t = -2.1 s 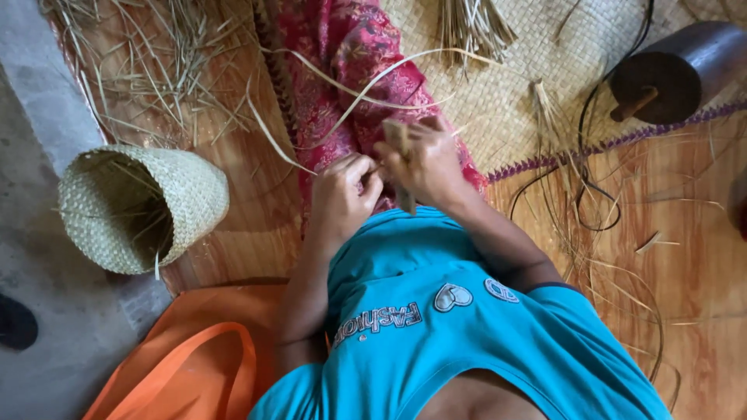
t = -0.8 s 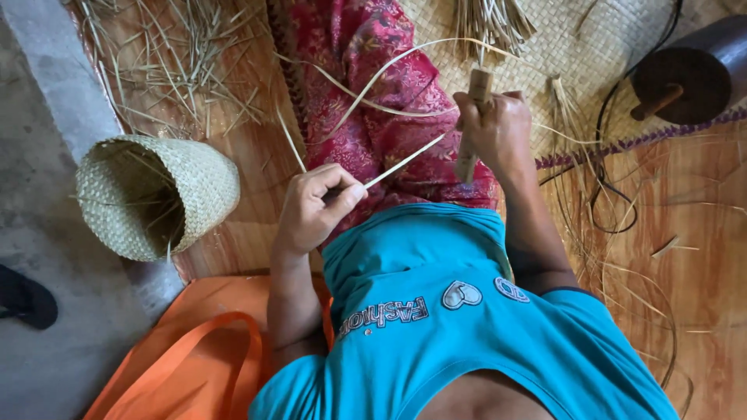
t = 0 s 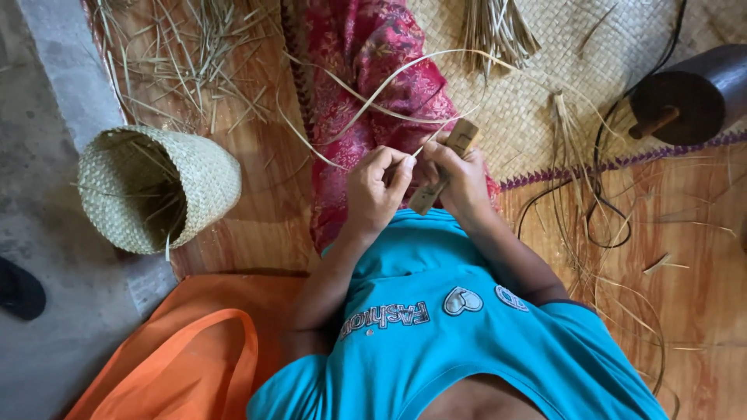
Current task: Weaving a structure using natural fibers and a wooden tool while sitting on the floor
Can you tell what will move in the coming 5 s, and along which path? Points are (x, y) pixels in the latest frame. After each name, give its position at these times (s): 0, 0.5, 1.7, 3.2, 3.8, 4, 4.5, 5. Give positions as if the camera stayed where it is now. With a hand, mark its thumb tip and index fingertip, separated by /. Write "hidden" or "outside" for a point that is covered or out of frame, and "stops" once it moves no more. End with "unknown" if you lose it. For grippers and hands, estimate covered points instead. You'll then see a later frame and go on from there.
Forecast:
flat wooden tool: (444, 167) (445, 142) (450, 124) (408, 164) (411, 162) (409, 163) (410, 157) (407, 153)
long thin fiber strip: (418, 152) (421, 149) (394, 162) (378, 174) (377, 175) (378, 174) (386, 146) (384, 146)
left hand: (410, 159)/(411, 164) (412, 168)/(411, 177) (379, 184)/(380, 189) (369, 131)/(371, 133) (373, 130)/(376, 134) (371, 128)/(375, 131) (396, 144)/(391, 135) (382, 147)/(384, 145)
right hand: (430, 147)/(425, 142) (443, 115)/(439, 115) (454, 97)/(451, 97) (388, 145)/(389, 146) (388, 146)/(394, 148) (386, 142)/(391, 146) (390, 138)/(390, 136) (388, 139)/(388, 139)

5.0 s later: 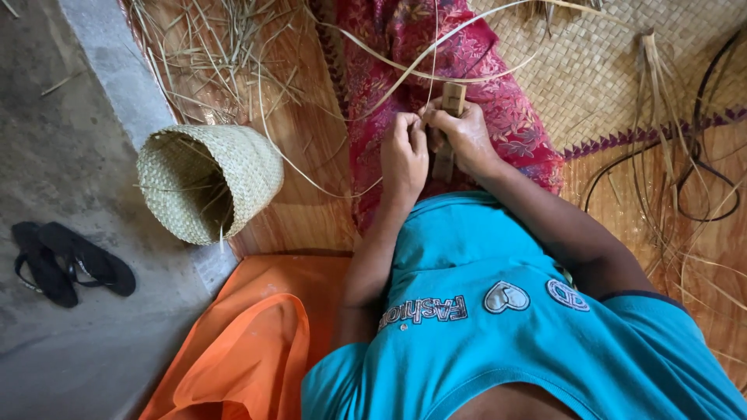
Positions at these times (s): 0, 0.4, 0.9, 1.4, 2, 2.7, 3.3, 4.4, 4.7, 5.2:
long thin fiber strip: (421, 123) (423, 121) (421, 120) (425, 124) (424, 122) (419, 122) (422, 124) (415, 144) (415, 145) (419, 128)

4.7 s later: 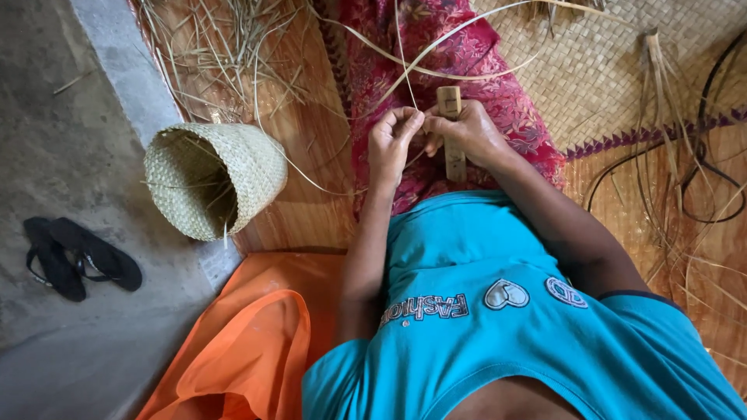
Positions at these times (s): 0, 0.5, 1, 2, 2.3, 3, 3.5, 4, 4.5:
long thin fiber strip: (418, 145) (422, 128) (424, 136) (423, 136) (422, 127) (426, 127) (421, 121) (427, 124) (422, 119)

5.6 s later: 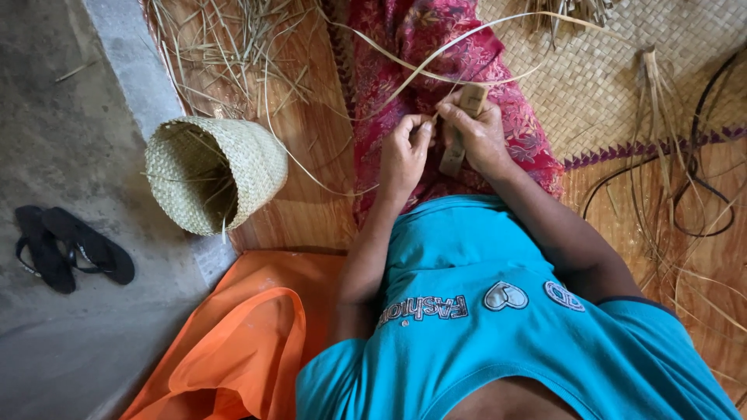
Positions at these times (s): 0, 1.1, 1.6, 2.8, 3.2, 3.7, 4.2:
long thin fiber strip: (432, 123) (433, 121) (434, 122) (422, 144) stops
left hand: (428, 127)/(431, 124) (437, 125)/(437, 124) (436, 129)/(437, 129) (418, 115)/(417, 111) (411, 114)/(415, 114) (413, 116)/(415, 119) (409, 111)/(413, 110)
right hand: (444, 106)/(442, 103) (440, 113)/(438, 115) (444, 103)/(438, 120) (433, 126)/(430, 124) (434, 128)/(436, 124) (433, 126)/(440, 123) (429, 128)/(433, 130)

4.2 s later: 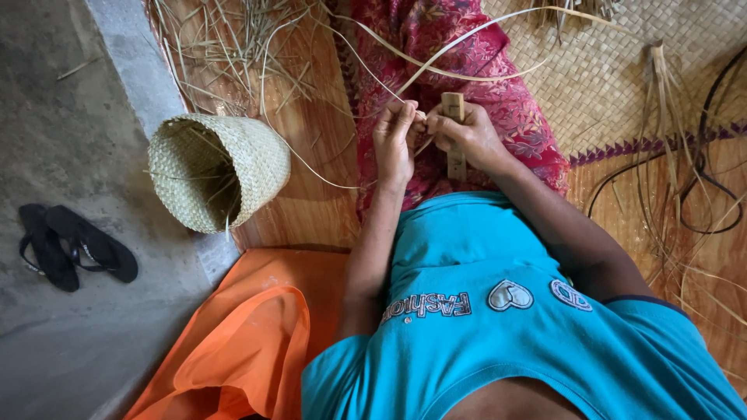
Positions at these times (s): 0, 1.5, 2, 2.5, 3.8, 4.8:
long thin fiber strip: (425, 144) (422, 141) (424, 136) (427, 132) (425, 131) (422, 123)
left hand: (408, 106)/(412, 105) (412, 111)/(418, 111) (418, 119)/(419, 117) (424, 131)/(426, 130) (421, 134)/(420, 133) (419, 121)/(422, 118)
right hand: (428, 123)/(432, 125) (428, 119)/(426, 120) (429, 120)/(428, 108) (434, 126)/(432, 123) (430, 134)/(428, 136) (427, 123)/(425, 118)

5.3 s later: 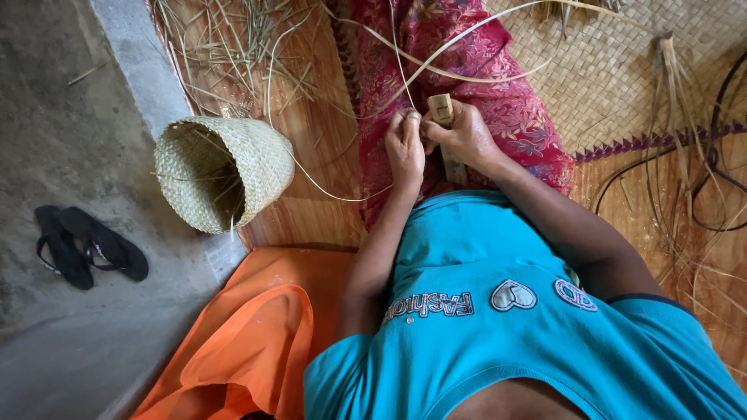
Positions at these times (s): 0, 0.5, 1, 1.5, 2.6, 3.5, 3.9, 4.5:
flat wooden tool: (448, 138) (452, 134) (449, 137) (448, 137) (463, 128) stops
long thin fiber strip: (419, 121) (429, 119) (425, 118) (421, 127) (446, 112) (441, 110) (443, 109) (447, 114)
left hand: (412, 115)/(418, 123) (431, 114)/(431, 112) (424, 112)/(424, 110) (410, 99)/(411, 101) (447, 121)/(446, 119) (442, 115)/(440, 117) (438, 113)/(439, 118) (447, 116)/(447, 119)
right hand: (426, 126)/(425, 120) (431, 117)/(433, 118) (427, 119)/(428, 122) (425, 124)/(426, 125) (452, 99)/(452, 105) (445, 106)/(451, 107) (453, 95)/(449, 108) (453, 103)/(449, 103)

